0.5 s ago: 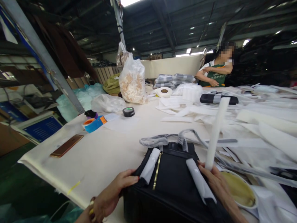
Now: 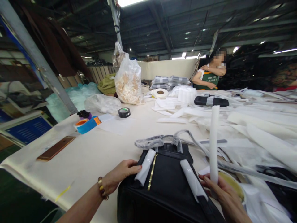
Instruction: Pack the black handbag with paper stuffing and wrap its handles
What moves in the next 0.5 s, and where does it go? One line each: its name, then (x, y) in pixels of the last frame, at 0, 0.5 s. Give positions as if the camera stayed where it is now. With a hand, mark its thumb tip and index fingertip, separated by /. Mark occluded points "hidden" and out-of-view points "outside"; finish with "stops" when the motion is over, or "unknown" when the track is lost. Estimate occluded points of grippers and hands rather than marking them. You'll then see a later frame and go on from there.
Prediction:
rolled white paper tube: (214, 145) (204, 147)
left hand: (144, 167)/(143, 168) (151, 164)/(145, 159)

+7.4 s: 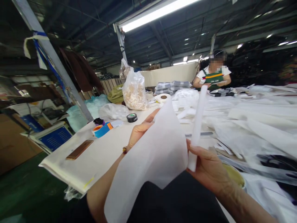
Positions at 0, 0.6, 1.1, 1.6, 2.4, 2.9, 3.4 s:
rolled white paper tube: (198, 128) (214, 98) (186, 139) (177, 150) (166, 151) (169, 145) (169, 144)
white tissue paper sheet: (153, 155) (175, 180) (170, 172) (169, 172) (171, 174) (170, 170) (170, 169)
left hand: (158, 124)/(160, 111) (157, 142)/(156, 125) (155, 151)/(160, 137) (155, 155)/(163, 157) (165, 164)/(165, 156) (162, 165)/(159, 157) (170, 167)/(170, 157)
right hand: (188, 147)/(183, 141) (204, 157)/(199, 148) (194, 163)/(192, 161) (192, 164)/(190, 164) (182, 160)/(178, 159) (182, 157)/(184, 161) (179, 155)/(183, 161)

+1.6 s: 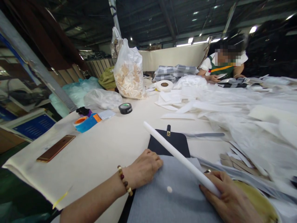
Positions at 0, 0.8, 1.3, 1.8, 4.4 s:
rolled white paper tube: (181, 159) (166, 158) (170, 151) (170, 150) (135, 153)
white tissue paper sheet: (169, 193) (172, 198) (172, 191) (171, 190) (167, 184)
left hand: (152, 166)/(162, 170) (165, 182)/(165, 168) (161, 184)/(156, 168) (172, 189)/(170, 169) (167, 170)/(156, 168)
right hand: (202, 185)/(197, 181) (188, 176)/(181, 171) (188, 172)/(190, 175) (185, 171)/(189, 177) (183, 172)/(182, 173)

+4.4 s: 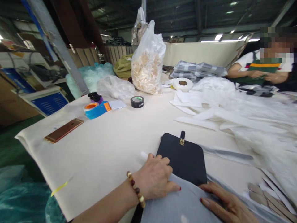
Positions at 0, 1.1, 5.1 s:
rolled white paper tube: (145, 156) (145, 156) (177, 177)
white tissue paper sheet: (179, 206) (186, 216) (193, 189)
left hand: (181, 190)/(167, 181) (183, 212)/(167, 182) (183, 192)/(179, 173)
right hand: (201, 197)/(196, 194) outside/(203, 187) unknown

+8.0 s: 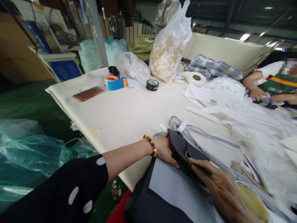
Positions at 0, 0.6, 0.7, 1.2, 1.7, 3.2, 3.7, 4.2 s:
black handbag: (175, 187) (170, 193) (169, 194) (165, 193) (163, 196) (160, 190) (165, 194) (189, 207)
white tissue paper sheet: (180, 189) (179, 193) (179, 193) (174, 184) (171, 183) stops
left hand: (179, 171)/(188, 156) (170, 165)/(173, 155) (170, 165)/(173, 150) (164, 161)/(166, 140) (166, 161)/(167, 141) (182, 219)/(183, 206) (174, 222)/(174, 208) (171, 215)/(176, 204)
right hand: (194, 167)/(187, 163) (189, 167)/(185, 164) (188, 167)/(185, 164) (185, 173)/(181, 168) (182, 177)/(174, 170) (190, 167)/(184, 165) (181, 176)/(176, 176) (182, 196)/(178, 176)

